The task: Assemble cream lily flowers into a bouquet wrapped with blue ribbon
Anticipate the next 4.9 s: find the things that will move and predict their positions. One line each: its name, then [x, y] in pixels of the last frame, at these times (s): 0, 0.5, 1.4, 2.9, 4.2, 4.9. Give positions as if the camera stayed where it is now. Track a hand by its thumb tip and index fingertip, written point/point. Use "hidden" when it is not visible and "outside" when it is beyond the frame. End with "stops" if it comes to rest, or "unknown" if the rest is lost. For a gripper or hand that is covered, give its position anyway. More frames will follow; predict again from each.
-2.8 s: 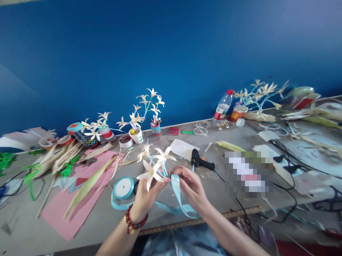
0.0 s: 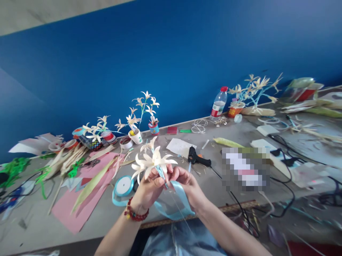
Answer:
cream lily bouquet with blue stems: [156, 164] [151, 170] [153, 165] [150, 166] [154, 158] [154, 160]
light blue satin ribbon: [183, 199] [175, 206] [180, 197] [176, 195] [170, 200] [169, 198]
left hand: [164, 178]/[166, 182] [165, 177]/[161, 177] [163, 178]/[164, 180] [161, 176]/[162, 177] [160, 175]/[161, 175] [162, 178]/[163, 178]
right hand: [168, 183]/[174, 182] [173, 182]/[170, 190] [168, 183]/[172, 183] [169, 181]/[175, 180] [174, 167]/[172, 167] [162, 167]/[167, 169]

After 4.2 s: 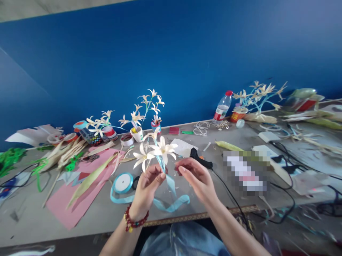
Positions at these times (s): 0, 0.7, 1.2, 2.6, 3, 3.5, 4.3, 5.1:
cream lily bouquet with blue stems: [158, 156] [159, 157] [160, 161] [161, 159] [161, 159] [161, 158] [161, 158] [155, 165]
light blue satin ribbon: [173, 199] [172, 197] [174, 199] [173, 198] [174, 199] [175, 194] [182, 194] [181, 198]
left hand: [164, 173]/[164, 174] [166, 177]/[167, 176] [168, 180]/[168, 177] [167, 178]/[167, 179] [167, 178]/[168, 178] [167, 174]/[166, 175] [169, 175]/[166, 176] [168, 181]/[166, 183]
right hand: [179, 166]/[177, 166] [168, 165]/[172, 167] [167, 170]/[172, 171] [168, 165]/[169, 171] [167, 163]/[170, 172] [174, 184]/[168, 178] [174, 179]/[177, 176] [172, 181]/[177, 184]

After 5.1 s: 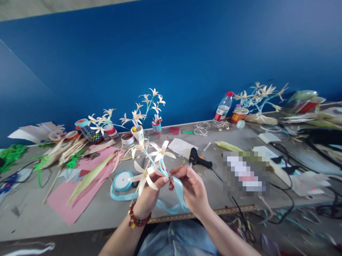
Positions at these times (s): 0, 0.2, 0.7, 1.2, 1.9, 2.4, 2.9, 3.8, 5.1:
cream lily bouquet with blue stems: [155, 162] [152, 162] [155, 160] [154, 162] [150, 162] [154, 160] [150, 161] [148, 158] [135, 139]
light blue satin ribbon: [180, 195] [176, 195] [188, 205] [175, 206] [181, 208] [182, 201] [173, 201] [177, 196] [170, 177]
left hand: [167, 178]/[165, 180] [166, 176]/[165, 172] [163, 177]/[164, 179] [165, 174]/[163, 171] [163, 173]/[162, 175] [167, 176]/[166, 177] [165, 173]/[163, 171] [159, 172]/[162, 173] [142, 158]/[143, 157]
right hand: [172, 179]/[177, 182] [176, 179]/[174, 183] [170, 183]/[176, 183] [173, 176]/[175, 182] [172, 178]/[175, 182] [170, 180]/[177, 180] [173, 178]/[172, 181] [167, 174]/[169, 179] [174, 187]/[179, 187]

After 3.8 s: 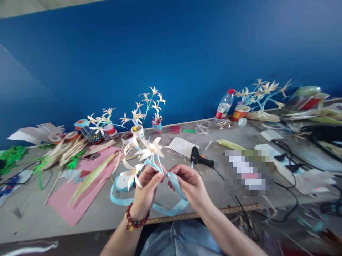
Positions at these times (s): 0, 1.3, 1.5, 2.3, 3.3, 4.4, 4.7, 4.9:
cream lily bouquet with blue stems: [149, 158] [135, 139] [134, 139] [152, 155] [156, 163] [154, 169] [154, 168] [153, 165]
light blue satin ribbon: [180, 196] [172, 177] [171, 165] [161, 219] [159, 239] [170, 251] [173, 250] [173, 248]
left hand: [161, 172]/[163, 173] [142, 158]/[144, 157] [138, 159]/[138, 162] [160, 176]/[155, 179] [163, 187]/[160, 189] [161, 197]/[161, 195] [162, 196]/[162, 195] [161, 193]/[158, 191]
right hand: [169, 175]/[171, 179] [176, 188]/[181, 187] [189, 164]/[187, 163] [163, 175]/[170, 183] [167, 183]/[172, 193] [164, 201]/[168, 198] [163, 199]/[167, 197] [162, 195]/[164, 197]

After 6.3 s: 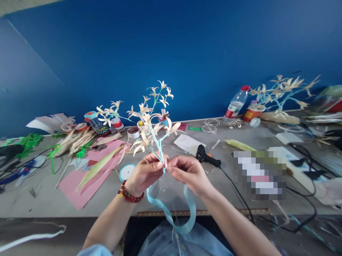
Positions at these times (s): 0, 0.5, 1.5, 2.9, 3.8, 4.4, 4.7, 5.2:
cream lily bouquet with blue stems: [156, 139] [156, 135] [165, 143] [143, 137] [152, 146] [154, 146] [153, 144] [155, 146]
light blue satin ribbon: [177, 226] [175, 218] [173, 219] [166, 180] [169, 209] [173, 206] stops
single cream lily: hidden hidden hidden hidden [170, 139] [174, 140] [173, 141] [176, 150]
left hand: [163, 163]/[162, 166] [167, 159]/[163, 161] [166, 161]/[167, 164] [148, 156]/[149, 160] [156, 165]/[156, 168] stops
right hand: [166, 167]/[168, 171] [171, 163]/[169, 167] [171, 162]/[172, 168] [160, 130]/[161, 135] [166, 151]/[170, 156] [169, 149]/[170, 153] [168, 154]/[170, 160] [164, 158]/[167, 163]

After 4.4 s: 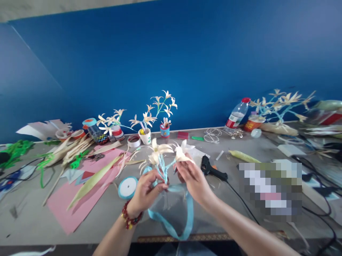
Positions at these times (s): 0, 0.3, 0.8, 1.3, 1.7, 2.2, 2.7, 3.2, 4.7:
light blue satin ribbon: [184, 233] [183, 229] [184, 231] [183, 240] [182, 242] [179, 241] [178, 239] [185, 236] [186, 225]
single cream lily: [182, 154] [182, 155] [185, 165] [184, 168] [181, 165] [181, 162] [179, 165] [175, 160] [172, 158]
right hand: [177, 163]/[178, 168] [177, 171]/[179, 176] [174, 176]/[176, 180] [172, 180]/[173, 185] [170, 177]/[171, 181] [170, 177]/[174, 180] [169, 181]/[172, 182] stops

